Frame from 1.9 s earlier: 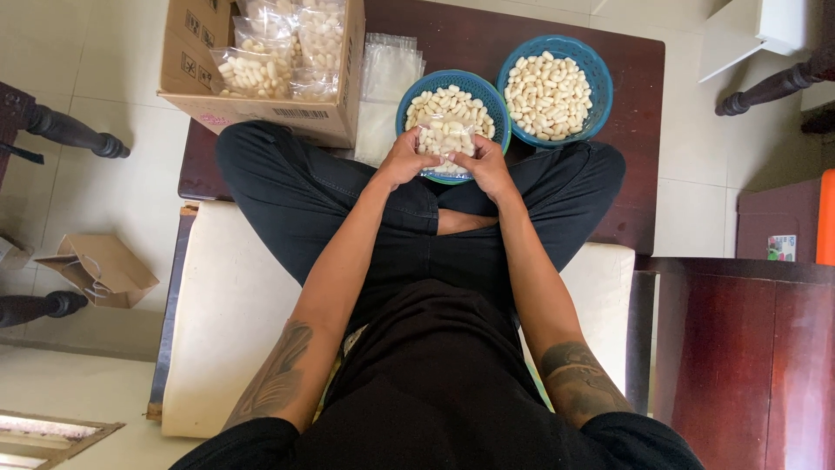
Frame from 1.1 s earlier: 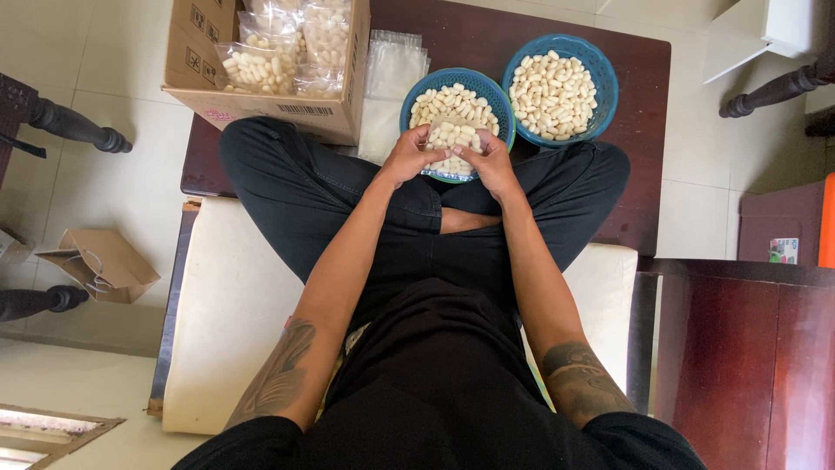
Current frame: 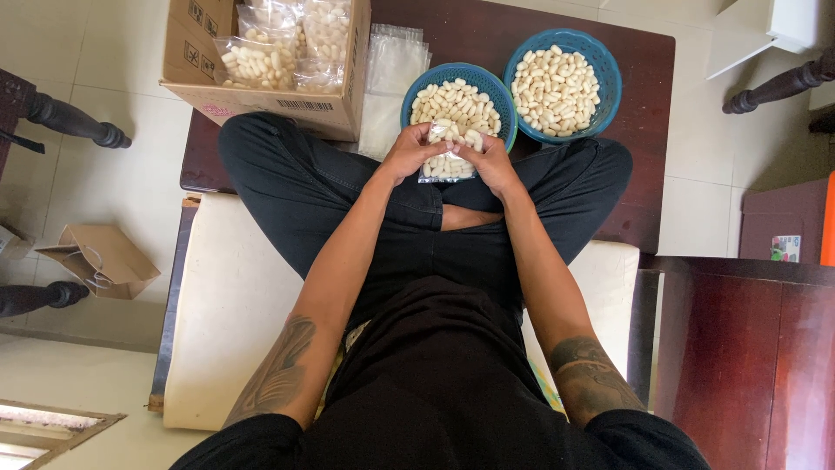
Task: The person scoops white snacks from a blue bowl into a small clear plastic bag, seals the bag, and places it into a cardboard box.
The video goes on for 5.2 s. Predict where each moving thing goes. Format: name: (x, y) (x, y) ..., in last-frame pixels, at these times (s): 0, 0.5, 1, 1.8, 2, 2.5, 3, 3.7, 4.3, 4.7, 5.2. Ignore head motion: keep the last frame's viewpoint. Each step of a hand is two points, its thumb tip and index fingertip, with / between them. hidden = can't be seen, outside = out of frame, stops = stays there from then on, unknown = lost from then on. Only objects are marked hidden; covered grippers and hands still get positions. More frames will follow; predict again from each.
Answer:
clear bag filled with white snacks: (449, 151) (447, 157) (450, 151) (450, 152) (447, 156) (444, 161) (448, 152) (456, 136) stops
left hand: (456, 146)/(451, 136) (451, 138)/(449, 125) (453, 140)/(448, 129) (454, 141)/(450, 137) (451, 140)/(447, 141) (448, 131)/(444, 141) (453, 143)/(445, 133) (451, 147)/(442, 126) (453, 148)/(441, 131) (453, 143)/(447, 123) (455, 152)/(448, 133)
right hand: (443, 148)/(449, 140) (454, 133)/(455, 138) (463, 139)/(466, 141) (455, 131)/(459, 139) (453, 132)/(453, 142) (452, 134)/(451, 146) (459, 134)/(460, 139) (452, 144)/(460, 130) (449, 151)/(458, 128) (451, 147)/(462, 127) (455, 138)/(462, 129)

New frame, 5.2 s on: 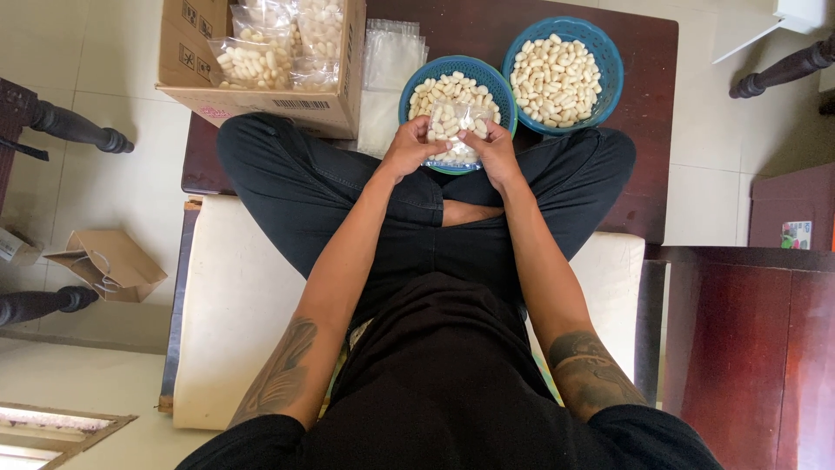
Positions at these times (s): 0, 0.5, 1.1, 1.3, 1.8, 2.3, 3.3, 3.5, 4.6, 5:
clear bag filled with white snacks: (457, 132) (457, 125) (455, 121) (455, 115) (454, 124) (453, 126) (446, 139) (446, 142) (445, 138) (443, 146)
left hand: (453, 146)/(446, 128) (450, 146)/(445, 129) (449, 144)/(443, 126) (444, 136)/(437, 121) (448, 132)/(442, 125) (448, 126)/(438, 112) (438, 123)/(433, 124) (436, 121)/(432, 121) (439, 121)/(431, 111) (444, 131)/(437, 114)
right hand: (452, 132)/(459, 123) (450, 142)/(461, 119) (454, 135)/(460, 120) (466, 131)/(469, 129) (461, 130)/(467, 133) (460, 129)/(463, 120) (463, 131)/(463, 126) (463, 130)/(462, 126) (469, 123)/(465, 122) (448, 140)/(455, 124)

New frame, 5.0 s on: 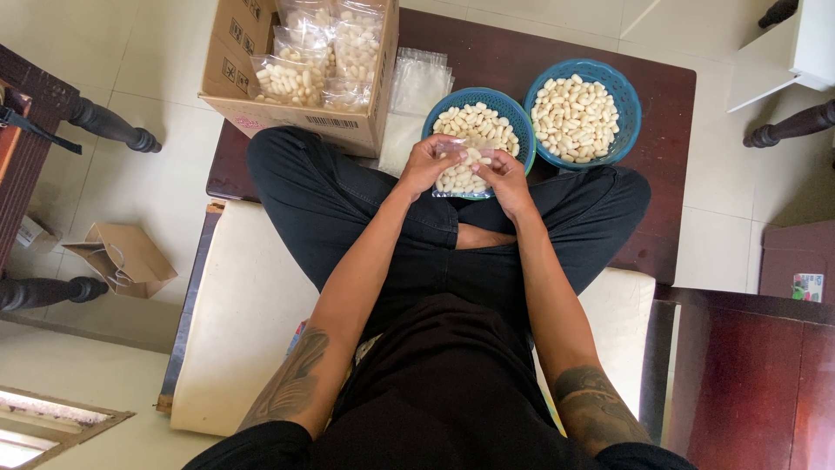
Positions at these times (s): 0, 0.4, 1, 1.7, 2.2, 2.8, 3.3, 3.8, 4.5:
clear bag filled with white snacks: (463, 171) (464, 167) (401, 89) (312, 34) (313, 66) (311, 74) (315, 77) (309, 75) hidden
clear bag filled with white snacks: (357, 44) (357, 44) (357, 44) (357, 44) (357, 44) (357, 44) (357, 44) (357, 44) (344, 32)
left hand: (466, 157)/(460, 141) (468, 162)/(462, 147) (379, 47)/(382, 76) outside/(258, 20) outside/(260, 32) (251, 35)/(264, 56) (262, 20)/(264, 25) (258, 28)/(263, 19) (316, 49)/(323, 28)
right hand: (469, 166)/(477, 151) (476, 164)/(483, 159) (407, 56)/(406, 69) (311, 3)/(307, 6) (308, 35)/(303, 41) (316, 74)/(312, 79) (309, 65)/(305, 42) (306, 52)/(305, 55) (361, 41)/(352, 41)

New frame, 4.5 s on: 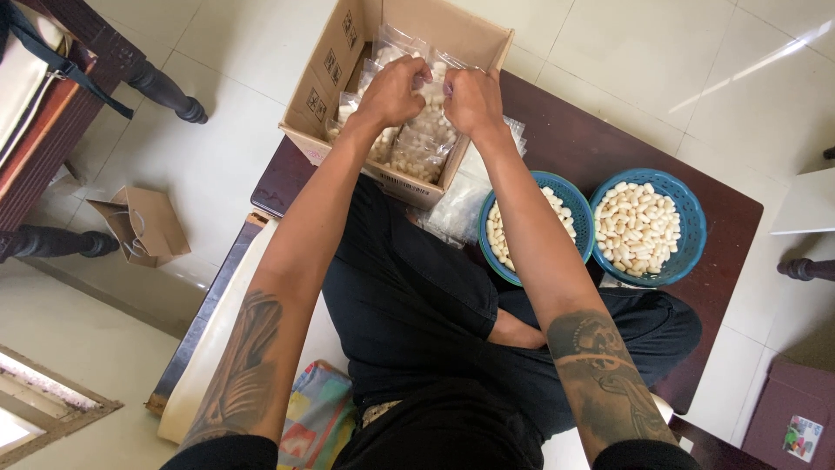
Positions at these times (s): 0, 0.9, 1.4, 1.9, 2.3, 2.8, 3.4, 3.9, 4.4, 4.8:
clear bag filled with white snacks: (441, 81) (463, 50) (469, 49) (457, 45) (464, 52) stops
empty clear plastic bag: hidden hidden hidden hidden hidden (492, 149) (498, 149) (527, 142) (545, 223) (537, 251)
left hand: (414, 100)/(428, 82) (434, 82)/(438, 38) (450, 69)/(465, 43) (452, 90)/(457, 69) (511, 138)/(519, 124) (505, 180)/(505, 167) (499, 179)/(491, 175) (507, 174)/(499, 163) (515, 223)/(515, 221) (522, 250)/(521, 243)
right hand: (459, 99)/(449, 97) (507, 62)/(488, 50) (495, 57)/(490, 31) (481, 52)/(482, 56) (493, 153)/(496, 149) (512, 163)/(523, 143) (507, 143)/(517, 135) (559, 142)/(557, 142) (576, 245)/(597, 239) (515, 267)/(533, 250)

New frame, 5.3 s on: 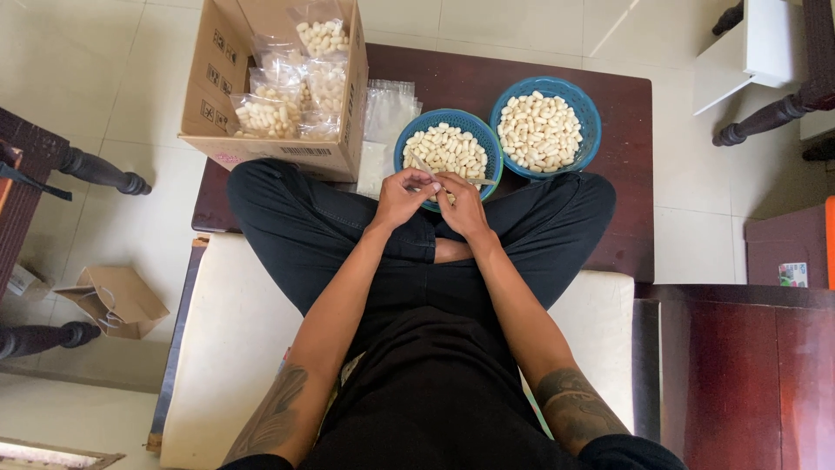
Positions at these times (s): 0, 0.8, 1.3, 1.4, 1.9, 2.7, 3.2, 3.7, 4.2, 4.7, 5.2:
empty clear plastic bag: (428, 180) (429, 163) (426, 162) (429, 167) (430, 171) (436, 173) (433, 172) (430, 171) (429, 169) (431, 166) (436, 169)
left hand: (438, 186)/(429, 176) (428, 188)/(425, 188) (426, 191)/(416, 197) (426, 193)/(415, 198) (430, 201)/(417, 202) (418, 191)/(409, 197) (420, 192)/(410, 196) (417, 190)/(408, 193) stops
right hand: (439, 185)/(429, 175) (438, 186)/(438, 182) (437, 185)/(438, 184) (448, 181)/(447, 181) (438, 189)/(444, 191) (456, 176)/(457, 185) (450, 180)/(453, 189) (445, 180)/(451, 178) (449, 181)/(451, 186) (456, 180)/(457, 183) (455, 176)/(461, 185)

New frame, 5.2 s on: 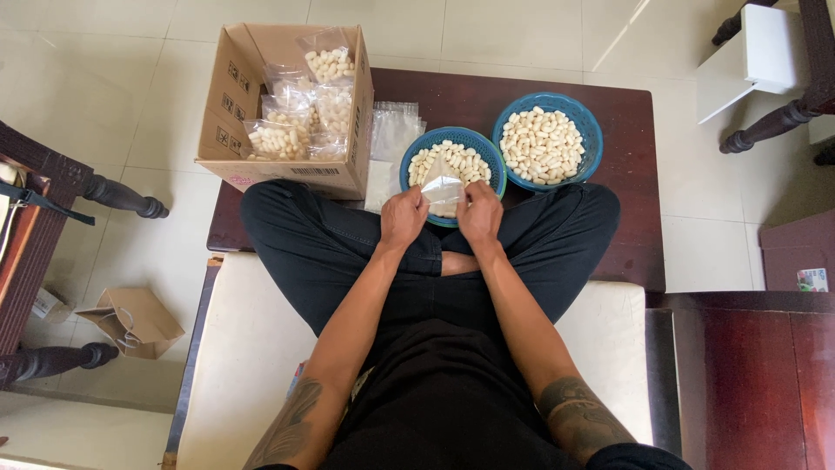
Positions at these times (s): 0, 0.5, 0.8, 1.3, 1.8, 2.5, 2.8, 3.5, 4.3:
empty clear plastic bag: (441, 184) (439, 189) (441, 191) (435, 196) (442, 194) (454, 207) (453, 206) (415, 171) (414, 177)
left hand: (421, 199)/(413, 208) (426, 201)/(410, 210) (405, 180)/(408, 187) (411, 184)/(415, 189) (417, 188)/(420, 193) (464, 248)/(444, 171) (452, 239)/(444, 176) (431, 205)/(394, 147) (427, 206)/(387, 155)
right hand: (460, 190)/(466, 199) (456, 193)/(462, 197) (458, 192)/(461, 198) (457, 190)/(463, 190) (468, 184)/(474, 180) (470, 186)/(472, 182) (469, 180)/(466, 180) (467, 196)/(471, 190) (466, 196)/(462, 194)

